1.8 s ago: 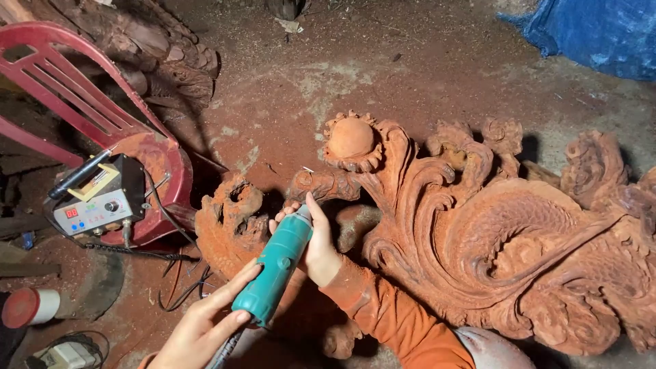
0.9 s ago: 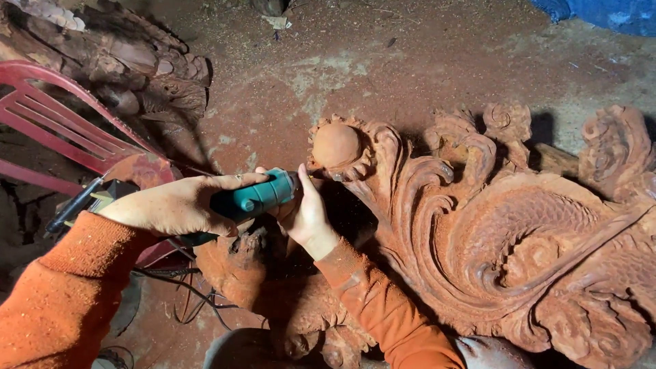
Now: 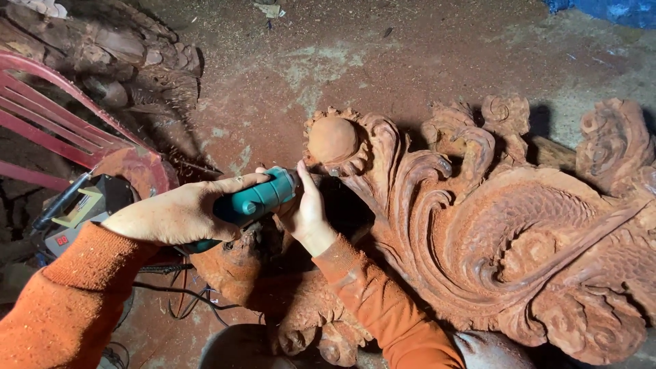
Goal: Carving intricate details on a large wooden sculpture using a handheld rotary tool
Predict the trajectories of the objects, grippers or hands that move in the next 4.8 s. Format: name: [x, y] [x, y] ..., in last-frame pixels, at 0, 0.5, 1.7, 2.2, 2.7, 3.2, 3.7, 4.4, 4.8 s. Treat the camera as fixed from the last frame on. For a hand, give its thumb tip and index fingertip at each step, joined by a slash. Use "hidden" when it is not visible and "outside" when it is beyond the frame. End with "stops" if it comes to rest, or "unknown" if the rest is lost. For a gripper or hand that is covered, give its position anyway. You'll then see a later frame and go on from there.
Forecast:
teal rotary grinder: [246, 205] [258, 224] [304, 232] [316, 244] [330, 236] [333, 230] [332, 229] [339, 228] [340, 227]
left hand: [241, 240]/[268, 177] [254, 267]/[268, 196] [290, 276]/[289, 220] [312, 289]/[305, 234] [331, 274]/[314, 220] [334, 269]/[320, 216] stops
right hand: [302, 156]/[276, 167] [306, 168]/[281, 178] [330, 176]/[310, 192] [330, 190]/[318, 206] [334, 184]/[327, 199] [336, 177]/[338, 195] [337, 177]/[337, 195] [348, 175]/[346, 191] [349, 174]/[347, 191]

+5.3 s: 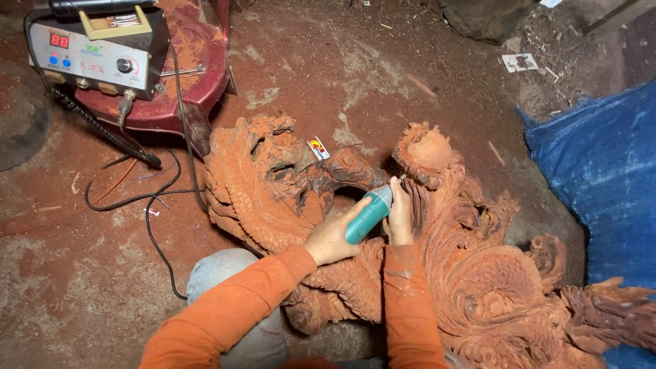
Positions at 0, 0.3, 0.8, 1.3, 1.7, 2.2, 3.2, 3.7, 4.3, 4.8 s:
teal rotary grinder: [368, 216] [365, 216] [379, 219] [383, 220] [385, 224] [385, 221] [383, 230] [382, 226] [357, 197] [359, 187]
left hand: [357, 248]/[368, 198] [349, 246]/[364, 197] [375, 250]/[374, 195] [382, 248]/[378, 194] [386, 251]/[382, 195] [382, 248]/[382, 194] [395, 252]/[382, 199] [384, 249]/[377, 197] [337, 220]/[364, 176] [337, 204]/[370, 168]
right hand: [397, 178]/[383, 189] [397, 182]/[388, 185] [397, 175]/[380, 176] [405, 178]/[390, 178] [403, 180]/[389, 179] [407, 178]/[393, 177] [395, 182]/[390, 184] [393, 178]/[388, 183] [393, 174]/[384, 165] [400, 167]/[398, 155]

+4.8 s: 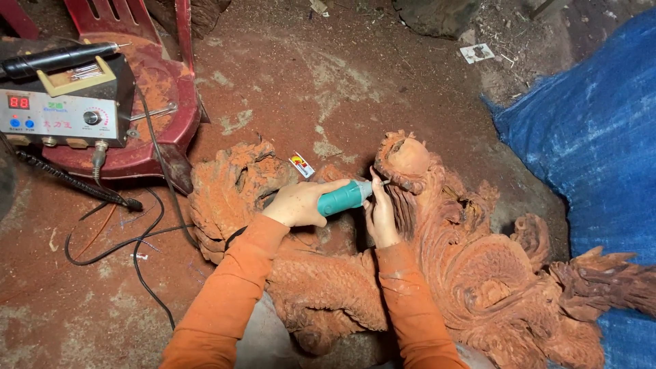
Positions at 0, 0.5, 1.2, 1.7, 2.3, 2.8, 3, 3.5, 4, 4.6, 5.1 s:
teal rotary grinder: [338, 200] [335, 197] [339, 198] [339, 220] [358, 250] [353, 250] [360, 257] [334, 293] outside outside outside
left hand: [320, 220]/[346, 180] [316, 220]/[345, 178] [315, 224]/[342, 179] [328, 246]/[345, 198] [357, 312]/[376, 246] [340, 306]/[368, 246] [339, 305]/[363, 247] [321, 297]/[326, 257] [20, 310]/outside [107, 355]/outside unknown
right hand: [376, 175]/[372, 163] [376, 174]/[373, 162] [378, 173]/[370, 158] [374, 190]/[350, 195] [389, 196]/[376, 207] [388, 199]/[374, 210] [382, 198]/[368, 210] [360, 209]/[339, 220] [305, 236]/[300, 227] [299, 245]/[299, 234] [306, 254]/[306, 248]

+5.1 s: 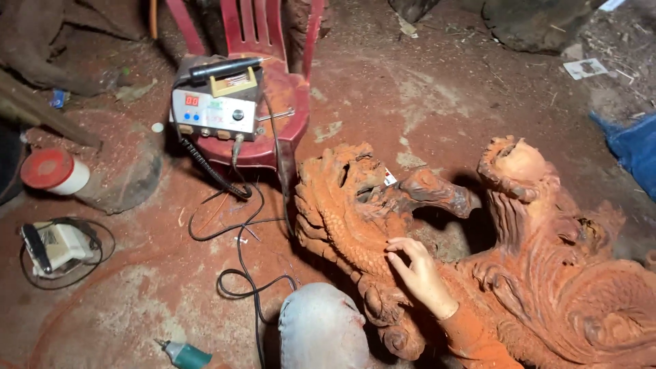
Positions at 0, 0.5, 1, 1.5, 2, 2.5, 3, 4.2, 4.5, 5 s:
black pen-style carving handpiece: [223, 68] [223, 68] [230, 67] [245, 60] [253, 113] [253, 108] [258, 116] [452, 216] stops
right hand: [391, 258]/[390, 252] [387, 260]/[386, 258] [384, 258]/[383, 258] [383, 257]/[382, 256] [382, 255]/[383, 255] [384, 257]/[381, 257] [380, 257]/[378, 257] [465, 203]/[446, 202] [465, 205]/[447, 205] [474, 205]/[458, 201]

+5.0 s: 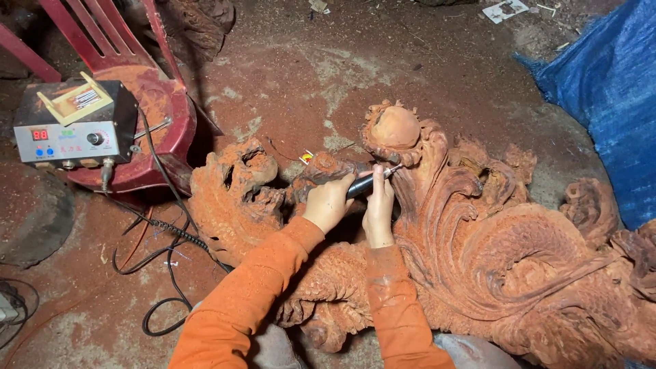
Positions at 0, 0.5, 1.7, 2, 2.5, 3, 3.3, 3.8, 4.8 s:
black pen-style carving handpiece: [362, 184] [361, 185] [365, 186] [360, 196] [272, 228] [351, 191] [358, 183] [351, 186] [354, 192]
left hand: [350, 200]/[350, 181] [347, 200]/[348, 181] [358, 201]/[350, 190] [359, 211]/[348, 202] [269, 252]/[271, 233] [357, 194]/[369, 167] [365, 184]/[375, 159] [357, 186]/[366, 162] [358, 192]/[370, 170]
right hand: [381, 167]/[373, 166] [379, 167]/[371, 164] [387, 164]/[362, 170] [374, 171]/[349, 176] [294, 200]/[272, 215] [387, 154]/[358, 155] [388, 148]/[361, 146] [380, 148]/[355, 146] [383, 153]/[358, 150]

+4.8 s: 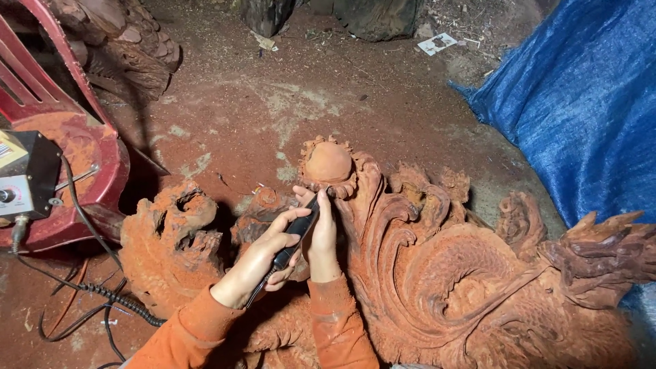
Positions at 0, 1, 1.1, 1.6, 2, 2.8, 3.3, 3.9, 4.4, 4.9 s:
left hand: [293, 236]/[306, 210] [298, 246]/[311, 219] [297, 247]/[311, 222] [291, 243]/[307, 216] [290, 241]/[302, 211] [291, 242]/[305, 210] [288, 244]/[304, 212] [289, 244]/[303, 212] [288, 248]/[301, 214] [300, 254]/[305, 222]
right hand: [325, 188]/[303, 186] [330, 188]/[309, 183] [330, 192]/[308, 186] [327, 195]/[307, 187] [324, 201]/[308, 189] [325, 200]/[316, 189] [322, 197]/[315, 188] [321, 198]/[315, 189] [317, 198]/[313, 189] [314, 208]/[303, 198]

